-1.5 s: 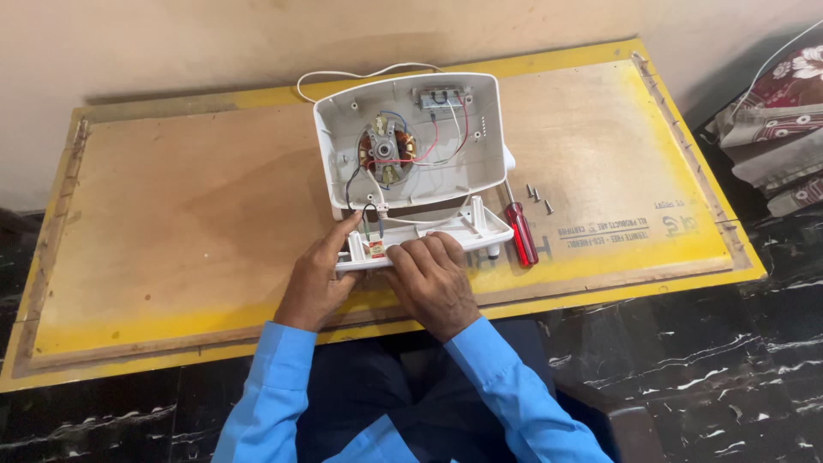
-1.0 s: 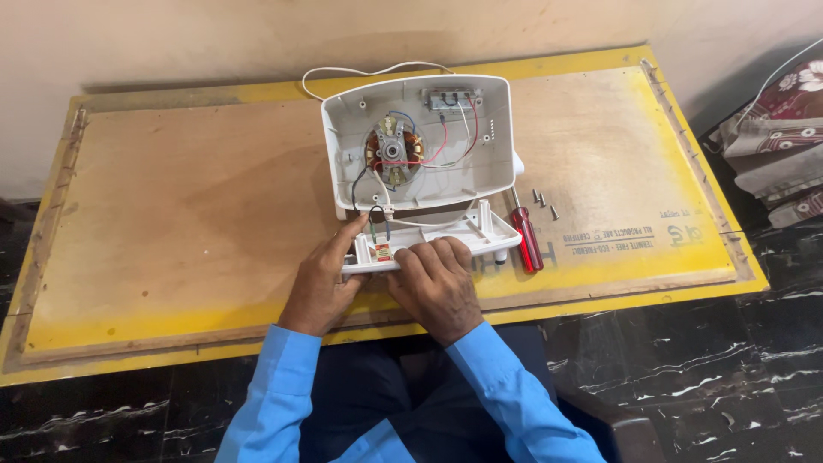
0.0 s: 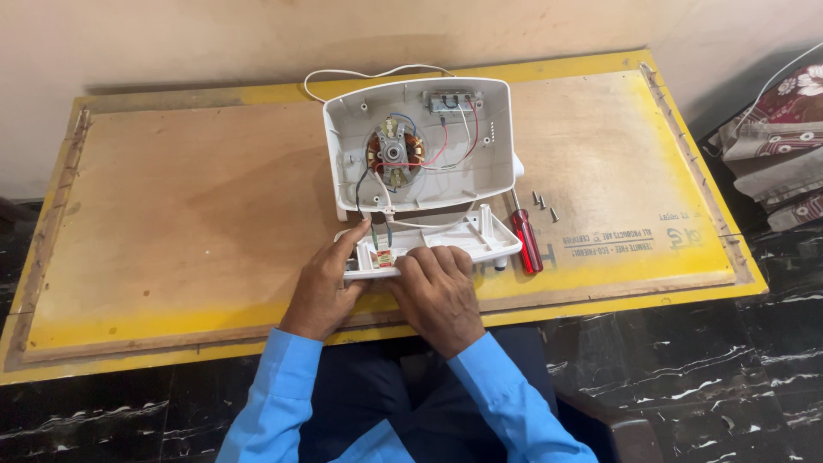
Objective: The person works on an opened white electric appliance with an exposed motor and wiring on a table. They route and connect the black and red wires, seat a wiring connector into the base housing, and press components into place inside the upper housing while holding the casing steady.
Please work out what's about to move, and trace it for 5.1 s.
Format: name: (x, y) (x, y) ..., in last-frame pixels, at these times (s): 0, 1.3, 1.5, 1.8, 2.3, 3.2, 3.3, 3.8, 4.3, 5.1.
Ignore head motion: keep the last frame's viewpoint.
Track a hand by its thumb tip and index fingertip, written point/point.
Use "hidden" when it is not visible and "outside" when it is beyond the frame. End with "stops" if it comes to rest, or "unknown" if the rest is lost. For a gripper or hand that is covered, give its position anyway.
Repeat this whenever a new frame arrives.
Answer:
left hand: (369, 277)/(367, 220) (369, 276)/(369, 215) (372, 274)/(370, 214) (373, 274)/(371, 215) (372, 276)/(372, 216) (374, 278)/(374, 218) (374, 277)/(374, 219) (374, 277)/(374, 219) (375, 279)/(374, 222) (372, 274)/(363, 240)
right hand: (392, 285)/(402, 270) (395, 273)/(402, 263) (395, 274)/(402, 263) (390, 286)/(405, 265) (402, 274)/(402, 260) (393, 275)/(403, 265) (395, 277)/(405, 266) (395, 293)/(405, 269) (398, 281)/(405, 268) (391, 249)/(396, 221)

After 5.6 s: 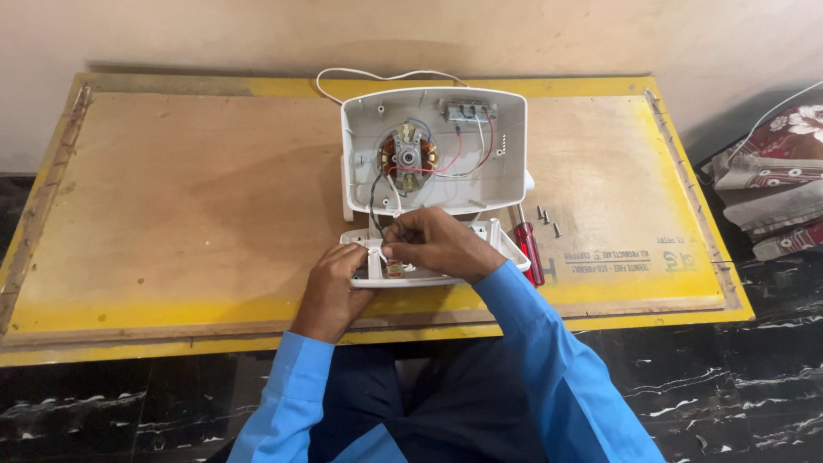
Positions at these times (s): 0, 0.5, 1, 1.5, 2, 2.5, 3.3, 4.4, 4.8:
left hand: (378, 283)/(379, 255) (383, 283)/(376, 266) (381, 284)/(370, 271) (377, 296)/(379, 272) (383, 313)/(385, 275) (380, 313)/(380, 277) (378, 244)/(376, 231) (376, 235)/(374, 229) (384, 242)/(383, 235)
right hand: (387, 253)/(389, 254) (386, 250)/(394, 251) (386, 252)/(395, 252) (375, 239)/(380, 243) (388, 248)/(383, 200) (392, 253)/(378, 238) (385, 241)/(383, 238) (388, 240)/(386, 235) (391, 245)/(386, 239)

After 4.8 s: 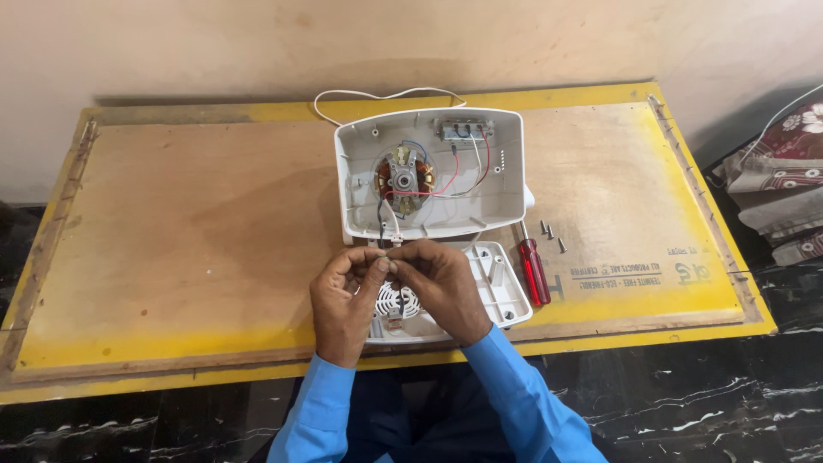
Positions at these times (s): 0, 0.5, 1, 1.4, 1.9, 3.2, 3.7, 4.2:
left hand: (385, 262)/(384, 255) (394, 264)/(386, 253) (393, 267)/(371, 229) (393, 268)/(373, 235) (393, 271)/(376, 241) (386, 269)/(372, 238) (379, 258)/(377, 249) (379, 258)/(378, 253)

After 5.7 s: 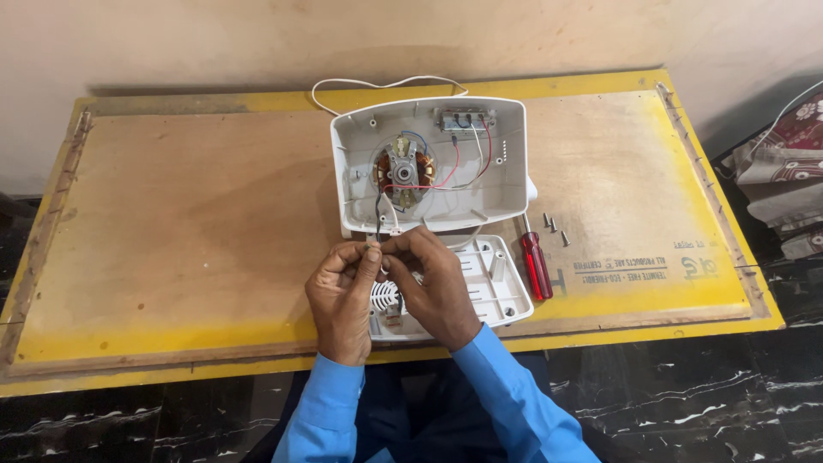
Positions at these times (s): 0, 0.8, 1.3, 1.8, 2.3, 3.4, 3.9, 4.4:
left hand: (376, 251)/(376, 247) (379, 251)/(379, 252) (390, 259)/(384, 256) (393, 265)/(387, 261) stops
right hand: (385, 260)/(385, 252) (391, 258)/(391, 254) (387, 253)/(391, 254) (392, 257)/(393, 257) (398, 253)/(393, 258) (401, 252)/(395, 258) (397, 250)/(395, 260) (394, 259)/(393, 260)

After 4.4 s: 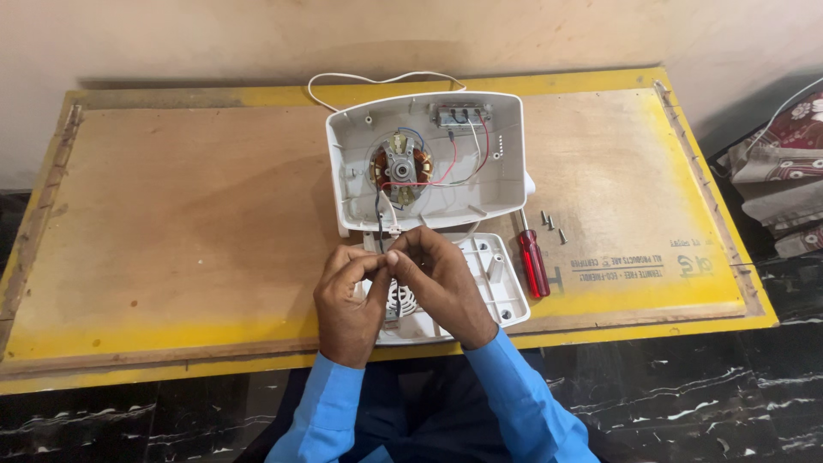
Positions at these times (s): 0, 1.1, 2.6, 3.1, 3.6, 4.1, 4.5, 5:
white plastic base cover: (432, 288) (432, 288) (432, 288) (426, 278) (430, 264) stops
black wire with connector: (383, 248) (384, 253) (398, 253) (411, 237) (426, 218) (434, 215) (416, 223) (398, 222)
left hand: (392, 264)/(386, 258) (392, 270)/(390, 258) (392, 355)/(363, 312) (375, 329)/(363, 301) (380, 295)/(363, 267) (380, 301)/(363, 275) stops
right hand: (391, 256)/(390, 257) (394, 259)/(394, 256) (404, 264)/(402, 261) (420, 236)/(415, 239) (442, 219)/(429, 216) (437, 226)/(433, 223) (425, 223)/(420, 219) (399, 235)/(399, 226)

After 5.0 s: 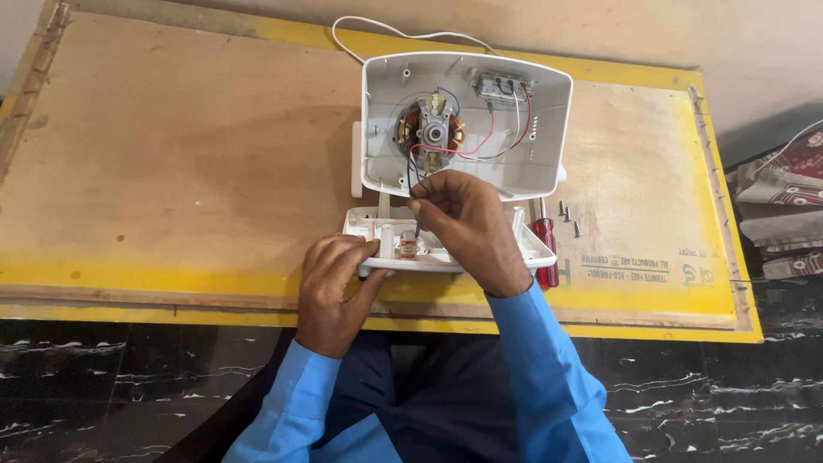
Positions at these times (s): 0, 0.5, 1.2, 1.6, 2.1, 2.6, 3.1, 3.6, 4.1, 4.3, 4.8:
white plastic base cover: (444, 243) (444, 242) (444, 242) (443, 244) (443, 249) (443, 252) (444, 252) (443, 258) (438, 264) (438, 265) (436, 272)
black wire with connector: (414, 193) (413, 202) (440, 175) (427, 193) (405, 217) (415, 211) (421, 193) (446, 200) (420, 220) (401, 229) (385, 223)
left hand: (387, 272)/(374, 244) (385, 273)/(374, 245) (384, 272)/(373, 245) (384, 273)/(371, 247) (384, 286)/(371, 260) (385, 291)/(372, 265) (384, 291)/(371, 265) (384, 304)/(369, 278) (379, 318)/(365, 293) stops
right hand: (414, 207)/(414, 197) (415, 210)/(435, 149) (457, 173)/(454, 161) (436, 200)/(433, 190) (421, 224)/(394, 212) (399, 214)/(408, 199) (419, 182)/(415, 172) (447, 204)/(447, 197) (427, 232)/(430, 224) (403, 239)/(406, 231) (398, 234)/(387, 225)

